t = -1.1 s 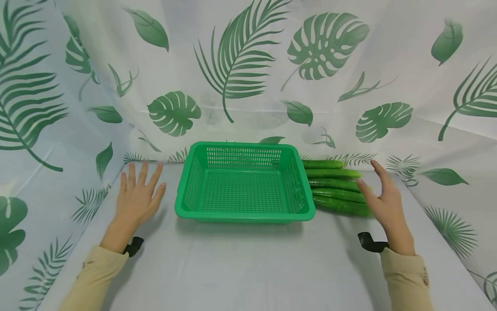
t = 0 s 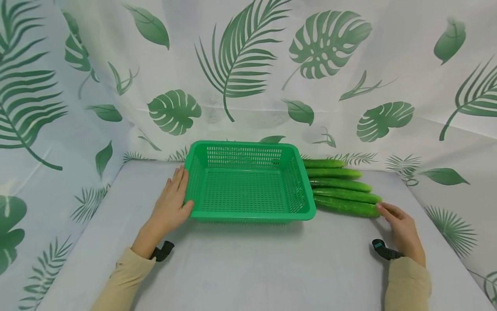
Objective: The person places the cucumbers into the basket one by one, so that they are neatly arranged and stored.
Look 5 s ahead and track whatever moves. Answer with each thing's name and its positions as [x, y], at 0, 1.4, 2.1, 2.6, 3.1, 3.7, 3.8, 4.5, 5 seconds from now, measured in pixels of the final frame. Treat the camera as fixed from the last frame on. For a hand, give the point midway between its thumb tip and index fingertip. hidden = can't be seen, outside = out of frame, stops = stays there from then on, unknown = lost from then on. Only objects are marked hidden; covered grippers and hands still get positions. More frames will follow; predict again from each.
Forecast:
green cucumber: hidden [350, 205] [362, 201] [381, 185] [362, 153] [291, 134] [279, 135] [242, 161] [242, 169]

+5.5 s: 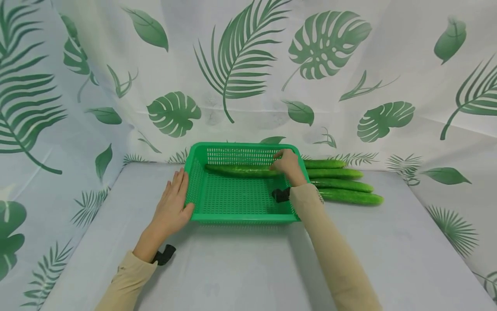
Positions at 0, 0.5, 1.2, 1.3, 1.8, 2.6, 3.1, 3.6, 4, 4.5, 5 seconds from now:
green cucumber: [346, 197] [346, 197] [346, 197] [346, 197] [346, 197] [345, 199] [346, 199] [357, 198] [364, 182] [348, 150] [285, 131]
right hand: [280, 161] [306, 140] [391, 159] [392, 166] [384, 186] [370, 202] [372, 204] [391, 203] [405, 192] [388, 163] [325, 136]

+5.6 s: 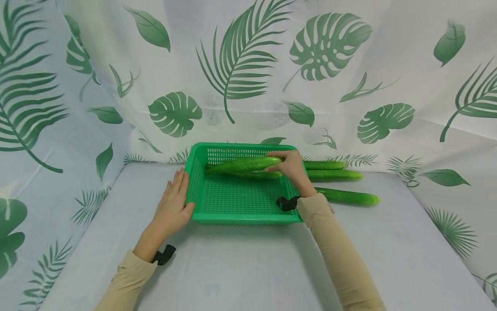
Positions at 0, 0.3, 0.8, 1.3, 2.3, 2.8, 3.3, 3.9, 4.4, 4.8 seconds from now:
green cucumber: [243, 165] [243, 174] [244, 179] stops
right hand: [274, 162] [275, 170] [280, 178] [285, 165] [397, 154] [389, 173] [374, 186] [364, 197] [367, 199] [375, 198]

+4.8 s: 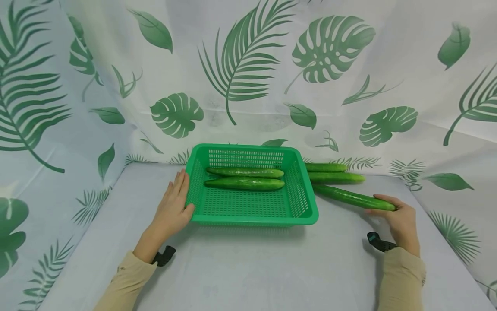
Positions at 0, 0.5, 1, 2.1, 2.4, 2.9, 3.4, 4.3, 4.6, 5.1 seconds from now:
green cucumber: [352, 198] [364, 178] [343, 146] [249, 181] [248, 188] [245, 192] stops
right hand: [376, 201] [396, 182] [376, 147] [280, 173] [286, 182] [285, 189] [303, 161] [367, 161] [362, 178] [360, 187]

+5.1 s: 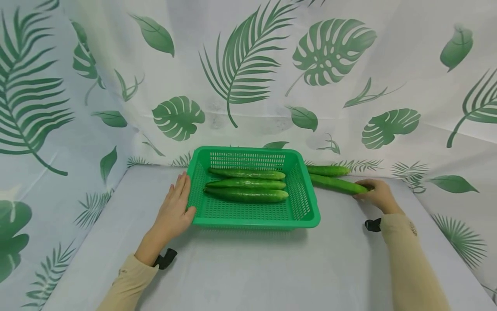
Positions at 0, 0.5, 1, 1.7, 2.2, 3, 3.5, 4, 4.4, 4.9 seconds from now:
green cucumber: [334, 184] [350, 200] [354, 207] [360, 203] [376, 171] [316, 138] [259, 176] [252, 198] [248, 203] [247, 206]
right hand: [362, 189] [377, 202] [380, 210] [389, 205] [414, 177] [360, 145] [298, 175] [283, 193] [286, 198] [287, 201]

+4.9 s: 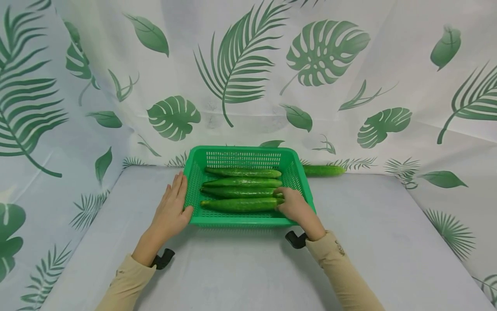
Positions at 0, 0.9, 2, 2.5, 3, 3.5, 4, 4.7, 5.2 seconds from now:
green cucumber: [319, 170] hidden [315, 172] [318, 178] [342, 201] [347, 209] [353, 208] [360, 166] [299, 167]
right hand: [283, 200] [312, 172] [338, 170] [343, 182] [369, 206] [374, 213] [377, 210] [395, 170] [336, 168]

